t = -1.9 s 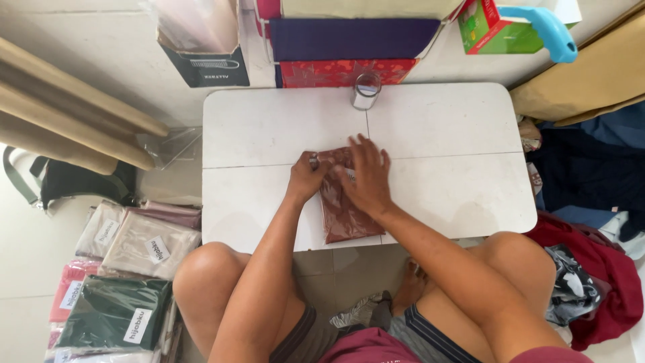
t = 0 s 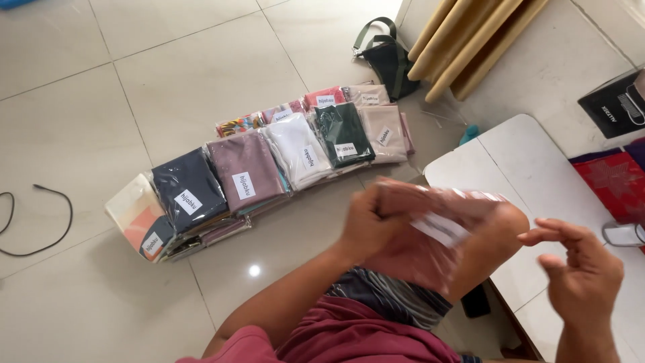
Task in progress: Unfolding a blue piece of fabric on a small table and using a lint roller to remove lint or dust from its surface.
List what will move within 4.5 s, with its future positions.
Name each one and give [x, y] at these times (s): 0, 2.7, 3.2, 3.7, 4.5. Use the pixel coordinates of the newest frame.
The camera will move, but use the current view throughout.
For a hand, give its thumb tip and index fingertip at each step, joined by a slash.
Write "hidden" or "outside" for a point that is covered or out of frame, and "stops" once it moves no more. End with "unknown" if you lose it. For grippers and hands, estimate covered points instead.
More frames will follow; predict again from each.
right hand: [536, 255]/[547, 225] [596, 302]/[604, 281] outside outside outside

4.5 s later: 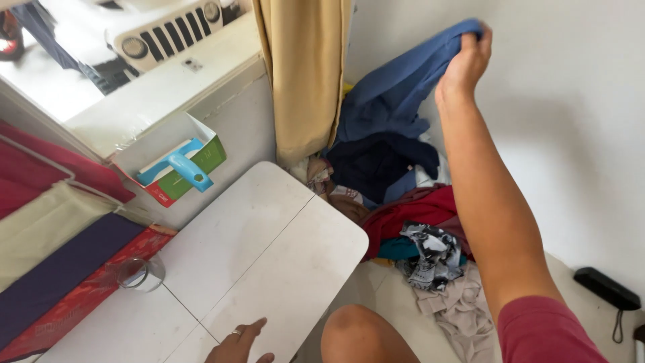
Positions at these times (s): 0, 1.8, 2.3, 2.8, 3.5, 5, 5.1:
blue fabric: [395, 93] hidden hidden outside outside outside outside
dark navy cloth: [383, 161] [383, 161] [373, 244] [404, 58] [226, 322] stops
right hand: [461, 41]/[459, 28] [342, 209]/[341, 195] [374, 251]/[376, 244] [410, 86]/[429, 48] outside [170, 348]/[162, 341] [162, 354]/[161, 347]

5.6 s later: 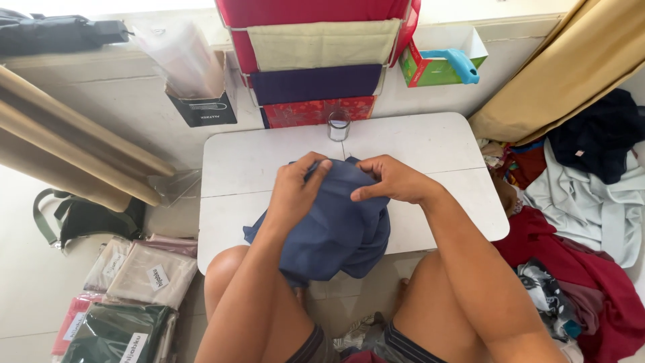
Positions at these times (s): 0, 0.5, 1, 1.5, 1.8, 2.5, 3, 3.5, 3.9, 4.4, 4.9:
blue fabric: [331, 224] [308, 205] [332, 221] [342, 218] [326, 213] [304, 202] [333, 184] [335, 211] [335, 220] stops
left hand: [328, 165]/[333, 168] [103, 179]/[110, 167] [316, 179]/[295, 146] [314, 180]/[296, 164] [267, 165]/[246, 160] [186, 163]/[169, 155] [226, 147]/[225, 150] [278, 156]/[278, 163] [312, 163]/[314, 174] [338, 172]/[337, 173] [334, 169]/[334, 170]
right hand: [355, 194]/[352, 186] [417, 156]/[420, 163] [358, 192]/[357, 183] [388, 188]/[404, 190] [414, 180]/[420, 175] [453, 153]/[449, 146] [581, 98]/[579, 104] [379, 167]/[381, 160] [347, 171]/[346, 166] [355, 158]/[352, 166] [341, 173]/[343, 170]

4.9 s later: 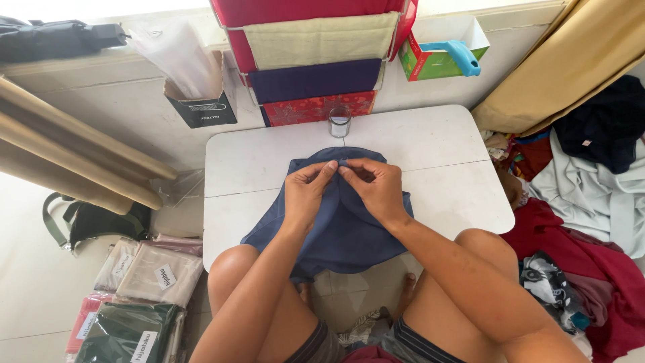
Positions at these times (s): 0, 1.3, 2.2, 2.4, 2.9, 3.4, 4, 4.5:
blue fabric: [338, 222] [317, 219] [339, 231] [350, 232] [372, 222] [348, 212] [383, 186] [372, 190]
left hand: [335, 166]/[336, 167] [214, 162]/[229, 166] [311, 178]/[314, 180] [346, 184]/[347, 186] [380, 195]/[346, 165] [389, 164]/[381, 148] [369, 194]/[361, 196] [368, 173]/[364, 155]
right hand: [343, 169]/[345, 166] [350, 189]/[365, 188] [379, 184]/[387, 145] [343, 195]/[339, 178] [361, 167]/[358, 166] [398, 137]/[400, 137] [427, 104]/[430, 94] [438, 97]/[445, 90]

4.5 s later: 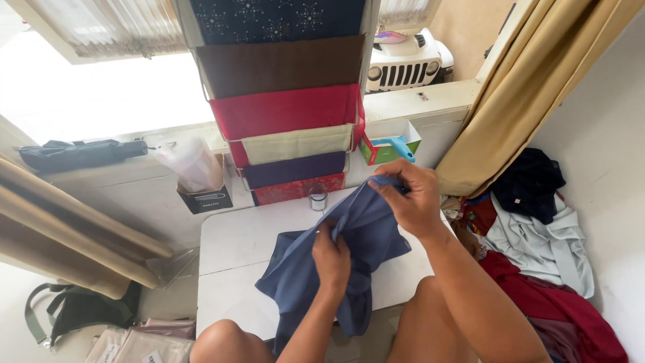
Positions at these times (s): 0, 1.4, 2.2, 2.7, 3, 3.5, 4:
blue fabric: [338, 254] [358, 237] [361, 235] [335, 267] [322, 270] [327, 271] [331, 272]
left hand: [337, 241]/[334, 225] [341, 261]/[342, 250] [157, 289]/[175, 258] [314, 267]/[296, 223] [412, 264]/[394, 248] [392, 262]/[391, 261] [358, 265]/[358, 258]
right hand: [371, 185]/[374, 181] [428, 137]/[433, 131] [644, 103]/[623, 98] [414, 204]/[414, 198] [433, 224]/[435, 217] [447, 235]/[451, 234] [437, 205]/[442, 204]

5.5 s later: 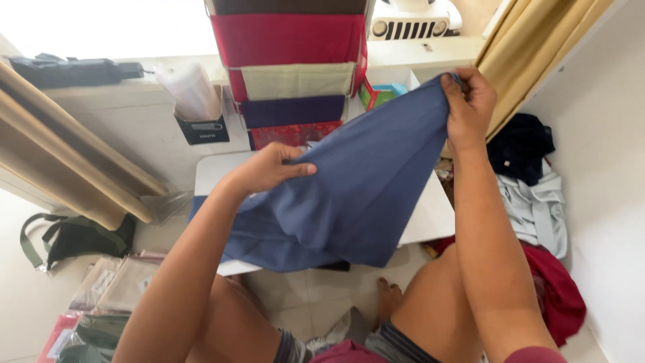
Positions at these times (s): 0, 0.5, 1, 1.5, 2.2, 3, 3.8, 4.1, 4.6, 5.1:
blue fabric: [343, 197] [328, 187] [327, 193] [330, 197] [300, 211] [298, 210] [296, 211] [297, 210] [322, 197] [329, 199]
left hand: [316, 171]/[310, 175] [296, 162]/[283, 174] [292, 178]/[281, 173] [286, 178]/[272, 184] [316, 180]/[313, 164] [296, 182]/[302, 164] [300, 177]/[296, 168] [279, 167]/[274, 161] [225, 172]/[218, 167] [201, 212]/[179, 176]
right hand: [442, 79]/[446, 79] [459, 97]/[461, 99] [467, 98]/[469, 107] [503, 104]/[497, 109] [325, 183]/[326, 169] [334, 171]/[325, 159] [327, 174]/[337, 176] [334, 177]/[348, 180] [414, 149]/[422, 152] [394, 156]/[397, 138]

